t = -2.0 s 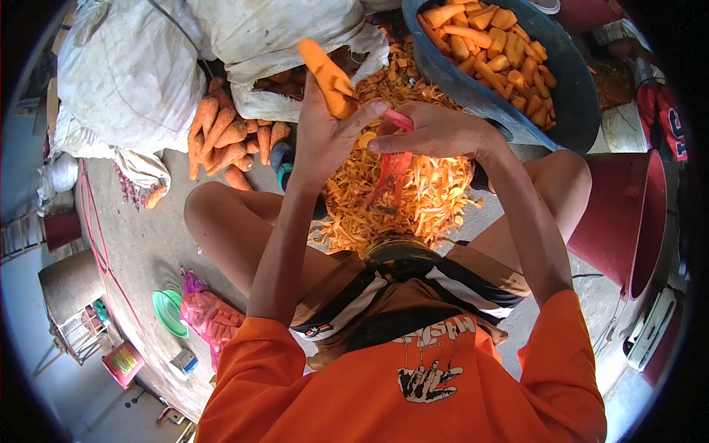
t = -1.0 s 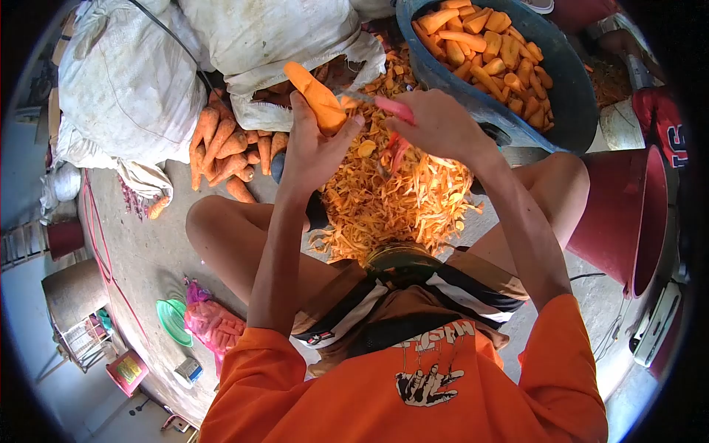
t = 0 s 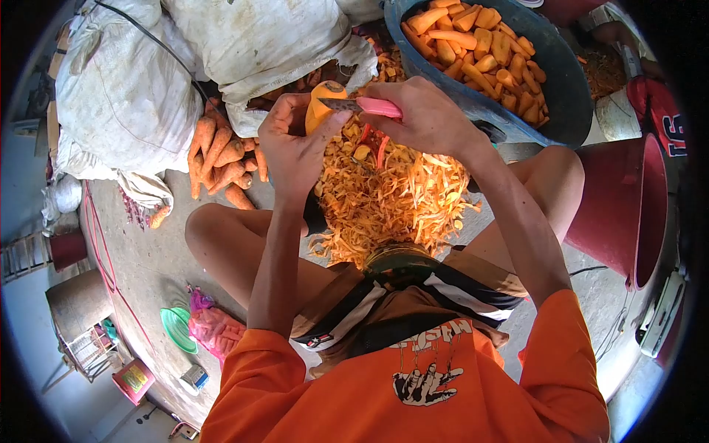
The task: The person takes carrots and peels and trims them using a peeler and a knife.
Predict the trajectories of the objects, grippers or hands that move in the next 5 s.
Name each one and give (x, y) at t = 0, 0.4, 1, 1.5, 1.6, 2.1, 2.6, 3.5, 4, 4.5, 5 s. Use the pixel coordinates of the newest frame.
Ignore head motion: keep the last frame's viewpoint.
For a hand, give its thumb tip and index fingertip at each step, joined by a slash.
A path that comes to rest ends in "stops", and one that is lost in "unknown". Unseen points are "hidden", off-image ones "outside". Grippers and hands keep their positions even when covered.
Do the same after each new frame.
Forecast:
thick stubby carrot: hidden hidden hidden hidden hidden hidden (323, 64) (339, 110) (336, 113) (295, 99) (296, 117)
pink-handled knife: (361, 105) (361, 91) (509, 20) (540, 18) (548, 30) (533, 27) (521, 25) (362, 103) (370, 89) (396, 69) (365, 93)
orange-red plastic peeler: (373, 144) (381, 140) (470, 61) (499, 47) (504, 59) (500, 60) (487, 52) (388, 139) (389, 130) (408, 116) (375, 140)
left hand: (343, 111)/(325, 100) (342, 132)/(319, 114) (391, 194)/(376, 206) (375, 93)/(372, 92) (328, 101)/(328, 100) (290, 103)/(299, 92) (315, 74)/(301, 55) (355, 124)/(346, 136) (348, 148)/(353, 136) (297, 109)/(288, 100) (299, 104)/(299, 106)
right hand: (374, 120)/(376, 105) (372, 113)/(380, 103) (472, 27)/(475, 30) (505, 21)/(504, 21) (512, 36)/(513, 34) (504, 37)/(506, 40) (491, 31)/(495, 32) (384, 114)/(389, 101) (394, 99)/(402, 97) (402, 90)/(422, 86) (369, 116)/(372, 99)

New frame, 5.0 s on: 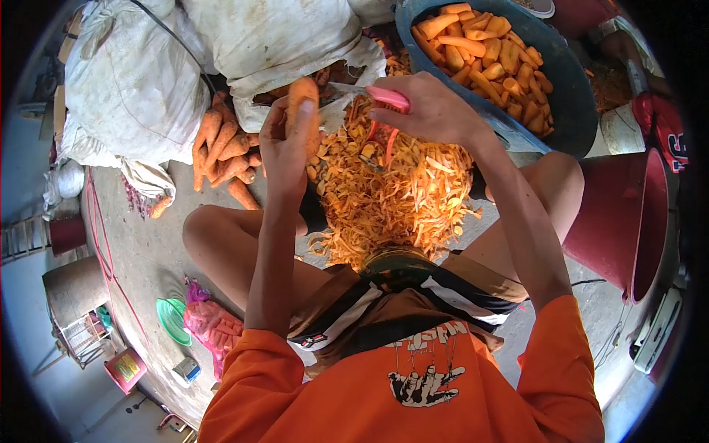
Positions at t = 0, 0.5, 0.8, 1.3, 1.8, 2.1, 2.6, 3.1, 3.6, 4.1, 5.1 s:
thick stubby carrot: (304, 113) (326, 130) (309, 134) (338, 146) (342, 157) (344, 156) (343, 163) (339, 159) (332, 158) (341, 163) (336, 170)
pink-handled knife: (372, 93) (366, 89) (425, 50) (392, 106) (403, 85) (420, 57) (373, 132) (426, 76) (382, 139) (378, 141) (370, 146)
orange-red plastic peeler: (380, 141) (385, 137) (406, 88) (358, 134) (367, 112) (383, 75) (350, 142) (380, 100) (343, 160) (379, 99) (343, 173)
left hand: (307, 100)/(307, 103) (339, 133)/(321, 117) (289, 107)/(318, 98) (322, 118)/(347, 111) (337, 120)/(361, 114) (332, 123)/(355, 120) (334, 119)/(355, 120) (326, 124)/(348, 123) (320, 118)/(347, 117) (329, 127)/(350, 122) (322, 124)/(346, 122)
right hand: (376, 116)/(379, 100) (377, 110)/(385, 101) (398, 72)/(410, 67) (350, 143)/(353, 103) (361, 103)/(372, 90) (377, 74)/(391, 64) (351, 122)/(356, 105) (378, 68)/(401, 66) (349, 122)/(363, 118) (371, 60)/(405, 67) (337, 155)/(342, 137)

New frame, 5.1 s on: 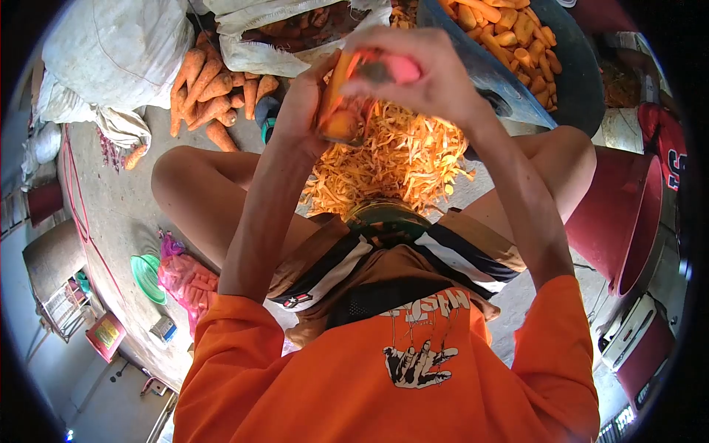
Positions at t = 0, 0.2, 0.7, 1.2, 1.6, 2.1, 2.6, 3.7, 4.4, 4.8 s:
thick stubby carrot: (339, 100) (343, 97) (340, 101) (338, 94) (339, 95) (337, 91) (334, 91) (341, 94) (343, 92) (367, 114)
pink-handled knife: (391, 70) (457, 7) (400, 67) (453, 6) (454, 4) (409, 45) outside (435, 27) (451, 10) outside
orange-red plastic peeler: (354, 97) (396, 17) (360, 97) (408, 15) (406, 14) (373, 74) (413, 3) (394, 40) (404, 20) (427, 1)
left hand: (329, 46)/(357, 49) (336, 54)/(367, 57) (326, 52)/(355, 52) (328, 50)/(356, 53) (328, 48)/(355, 52) (326, 48)/(353, 47) (327, 44)/(354, 50) (334, 45)/(359, 48) (335, 47)/(360, 52) (382, 77)/(393, 96)
right hand: (349, 75)/(358, 56) outside/(433, 1) (368, 65)/(369, 33) outside/(441, 4) outside/(435, 10) (369, 56)/(375, 28) outside (376, 44)/(382, 26) (383, 25)/(392, 18) outside

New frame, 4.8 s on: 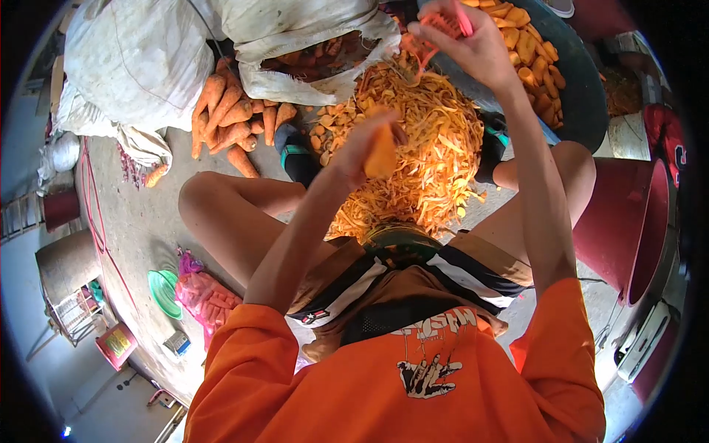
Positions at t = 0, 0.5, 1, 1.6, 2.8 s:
thick stubby carrot: (380, 145) (339, 82) (377, 89) (433, 102) (425, 109)
pink-handled knife: (462, 19) (435, 72) (414, 90) (456, 117) (457, 94)
orange-red plastic peeler: (429, 39) (429, 113) (412, 132) (451, 150) (448, 135)
left hand: (392, 110)/(403, 126) (312, 70)/(339, 71) (387, 96)/(376, 80) (442, 116)/(427, 98) (431, 118)/(415, 92)
right hand: (426, 20)/(426, 16) (430, 88)/(440, 74) (414, 112)/(417, 94) (457, 127)/(461, 111) (453, 109)/(456, 102)

